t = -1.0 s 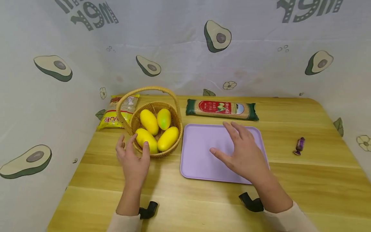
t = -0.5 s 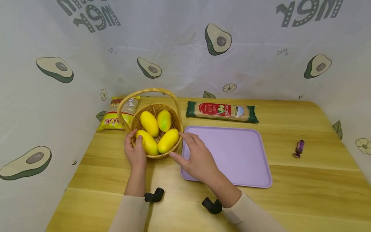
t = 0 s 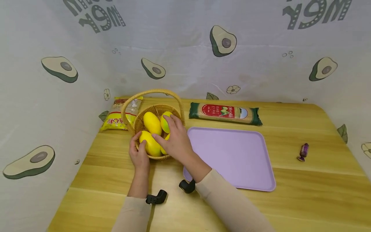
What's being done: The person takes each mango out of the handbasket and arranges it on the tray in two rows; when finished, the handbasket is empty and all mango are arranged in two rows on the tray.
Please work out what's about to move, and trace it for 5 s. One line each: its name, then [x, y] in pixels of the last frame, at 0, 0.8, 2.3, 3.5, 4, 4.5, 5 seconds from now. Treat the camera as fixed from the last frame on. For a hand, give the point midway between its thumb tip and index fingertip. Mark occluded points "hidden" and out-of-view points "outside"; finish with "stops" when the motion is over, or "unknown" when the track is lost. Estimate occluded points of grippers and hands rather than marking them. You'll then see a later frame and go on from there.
yellow mango: [166, 121] [165, 121] [166, 119] [185, 143] [207, 121] [201, 123] [199, 128]
right hand: [165, 125] [166, 116] [170, 115] [189, 144] [218, 118] [206, 120] [206, 123]

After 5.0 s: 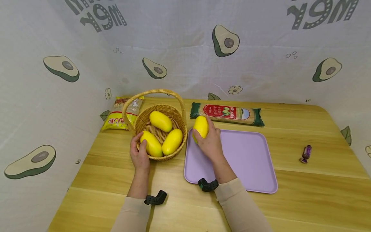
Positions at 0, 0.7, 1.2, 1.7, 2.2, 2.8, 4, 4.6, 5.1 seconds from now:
right hand: [207, 124] [204, 128] [204, 129] [204, 130] [206, 126] [182, 137] [161, 116] [164, 119] [165, 120]

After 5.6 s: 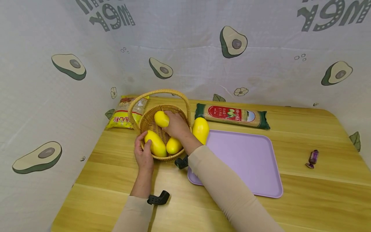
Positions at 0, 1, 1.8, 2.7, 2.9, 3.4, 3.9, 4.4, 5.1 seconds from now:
yellow mango: [164, 121] [161, 118] [193, 146] [239, 130] [245, 128] [248, 131] [242, 136] stops
right hand: [169, 120] [168, 119] [201, 147] [250, 125] [253, 124] [258, 126] [252, 130] [253, 131] [255, 131]

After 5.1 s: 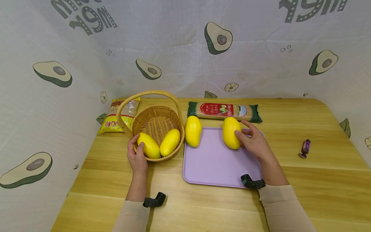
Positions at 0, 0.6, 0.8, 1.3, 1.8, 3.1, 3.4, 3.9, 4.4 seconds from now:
right hand: [246, 125] [248, 123] [250, 120] [206, 141] [156, 138] [148, 141] [148, 143] stops

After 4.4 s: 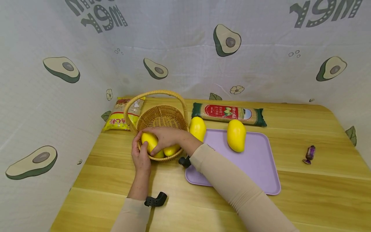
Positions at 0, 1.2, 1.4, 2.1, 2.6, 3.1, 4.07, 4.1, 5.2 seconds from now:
yellow mango: [152, 144] [152, 126] [154, 124] [170, 146] [192, 151] [198, 154] [194, 163] stops
right hand: [151, 143] [154, 122] [156, 121] [170, 147] [195, 141] [201, 144] [196, 152] stops

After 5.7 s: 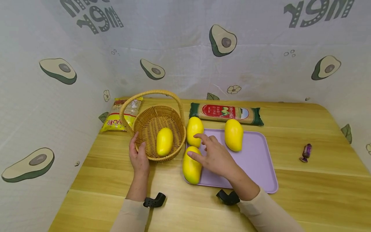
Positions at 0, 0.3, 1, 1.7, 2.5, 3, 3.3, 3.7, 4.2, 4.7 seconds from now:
yellow mango: [165, 142] [165, 142] [165, 142] [160, 141] [158, 142] [158, 143] [157, 142] [155, 138] [172, 137] [189, 148]
right hand: [198, 146] [187, 156] [159, 139] [159, 131] [162, 133] [162, 134] [161, 134] [160, 130] [174, 130] [192, 144]

